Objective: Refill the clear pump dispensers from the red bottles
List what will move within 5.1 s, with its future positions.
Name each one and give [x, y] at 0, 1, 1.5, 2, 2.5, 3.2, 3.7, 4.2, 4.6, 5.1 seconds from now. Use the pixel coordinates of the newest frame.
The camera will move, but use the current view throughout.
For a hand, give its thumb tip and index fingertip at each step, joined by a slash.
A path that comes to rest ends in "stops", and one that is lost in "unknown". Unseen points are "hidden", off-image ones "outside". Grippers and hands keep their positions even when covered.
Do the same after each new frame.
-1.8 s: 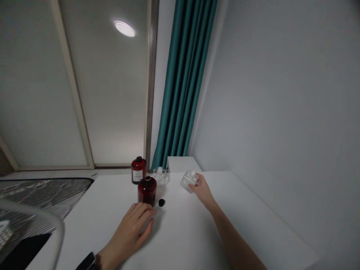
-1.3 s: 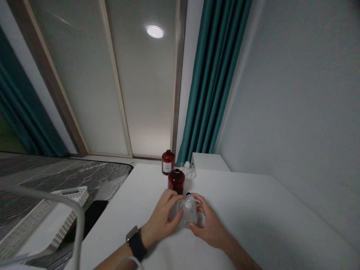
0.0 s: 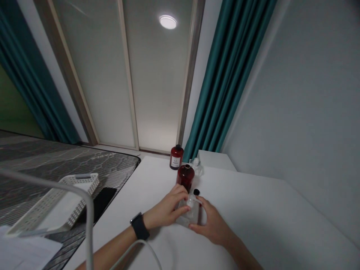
white pump head with tube: [190, 201] [192, 198] [192, 199] [194, 199] [194, 198] [194, 198] [200, 196] [211, 193] stops
left hand: [192, 208]/[193, 206] [194, 215]/[192, 201] [191, 218]/[189, 202] [193, 218]/[192, 199] [193, 217]/[192, 200] [193, 215]/[189, 202] [193, 217]/[192, 197] [194, 219]/[194, 199] stops
right hand: [191, 227]/[191, 198] [191, 225]/[191, 197] [192, 224]/[192, 197] [195, 207]/[192, 197] [203, 208]/[198, 190] [193, 207]/[197, 186] [201, 201]/[204, 185] [211, 197]/[217, 181] [212, 195]/[216, 181] [213, 193]/[219, 179]

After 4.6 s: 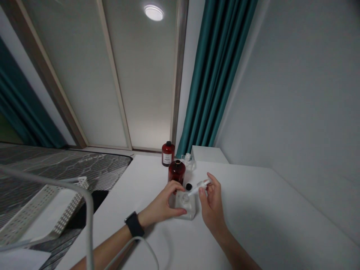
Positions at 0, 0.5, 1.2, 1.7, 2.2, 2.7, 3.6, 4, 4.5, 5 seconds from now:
white pump head with tube: [201, 185] [202, 184] [202, 184] [201, 183] [210, 180] [208, 179] [199, 184] [199, 186] [207, 185] [207, 188]
left hand: [186, 212]/[185, 193] [186, 212]/[186, 194] [185, 211]/[186, 193] [185, 211]/[186, 193] [185, 211]/[182, 199] [183, 212]/[178, 199] [179, 191]/[181, 194] [176, 187]/[178, 189] [179, 194]/[184, 190] [184, 207]/[185, 196]
right hand: [202, 188]/[206, 174] [202, 186]/[208, 172] [200, 186]/[206, 172] [200, 186]/[206, 172] [210, 177]/[216, 170] [207, 177]/[214, 171] [198, 185]/[206, 175] [199, 190]/[196, 182] [207, 186]/[203, 181] [206, 188]/[202, 185]

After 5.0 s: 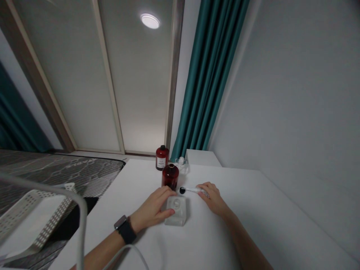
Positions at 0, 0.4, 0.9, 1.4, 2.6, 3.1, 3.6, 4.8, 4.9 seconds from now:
clear square dispenser bottle: [176, 211] [176, 211] [176, 210] [176, 210] [175, 210] [177, 208] [184, 201] stops
uncapped red bottle: [170, 177] [170, 177] [170, 177] [170, 177] [170, 180] [162, 187] [166, 191] [162, 200] [162, 200]
left hand: [177, 211]/[178, 199] [176, 208]/[178, 199] [176, 218]/[177, 198] [171, 205]/[173, 200] [168, 181]/[177, 162] [168, 184]/[163, 171] [172, 192]/[163, 176] [168, 216]/[164, 186] [169, 213]/[164, 186]
right hand: [199, 191]/[196, 188] [199, 192]/[196, 189] [199, 192]/[196, 185] [176, 220]/[176, 191] [175, 226]/[174, 195] [176, 221]/[177, 194] [178, 209]/[188, 182] [179, 210]/[185, 191] [180, 209]/[185, 191]

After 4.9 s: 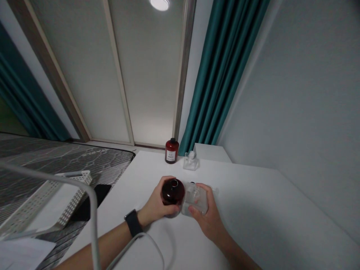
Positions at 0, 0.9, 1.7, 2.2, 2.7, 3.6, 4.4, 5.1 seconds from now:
clear square dispenser bottle: [195, 200] [196, 199] [197, 198] [198, 199] [208, 212] [207, 210] [206, 205] [205, 203]
uncapped red bottle: [173, 194] [172, 193] [173, 193] [175, 195] [181, 206] [181, 206] [180, 204] [179, 203]
left hand: [180, 209]/[175, 180] [176, 209]/[179, 178] [180, 212]/[178, 177] [180, 211]/[182, 181] [185, 222]/[189, 190] [187, 220]/[186, 189] [187, 216]/[183, 186] [187, 215]/[182, 185]
right hand: [190, 205]/[196, 187] [192, 209]/[198, 181] [193, 207]/[205, 175] [195, 210]/[202, 174] [205, 225]/[209, 183] [205, 224]/[206, 180] [203, 220]/[200, 176] [202, 217]/[199, 173]

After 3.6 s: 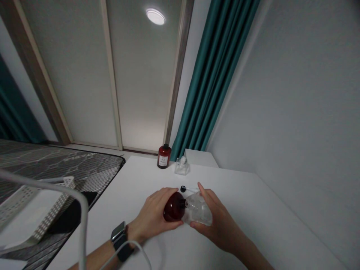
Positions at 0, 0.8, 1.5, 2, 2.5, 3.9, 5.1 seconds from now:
clear square dispenser bottle: [197, 210] [197, 205] [196, 203] [195, 202] [194, 202] [193, 200] [192, 197]
left hand: [179, 220]/[179, 191] [179, 217]/[177, 189] [179, 216]/[175, 188] [179, 216]/[174, 188] [179, 215]/[174, 189] [179, 214]/[173, 189] [179, 211]/[172, 187]
right hand: [195, 223]/[196, 183] [194, 218]/[192, 179] [193, 216]/[190, 176] [191, 216]/[188, 176] [190, 216]/[189, 176] [189, 214]/[186, 175] [188, 211]/[185, 173]

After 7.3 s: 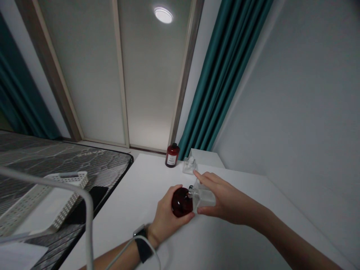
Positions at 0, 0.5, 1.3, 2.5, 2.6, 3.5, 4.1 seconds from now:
right hand: [199, 211]/[191, 172] [200, 213]/[191, 172] [199, 210]/[188, 172] [202, 209]/[194, 180] stops

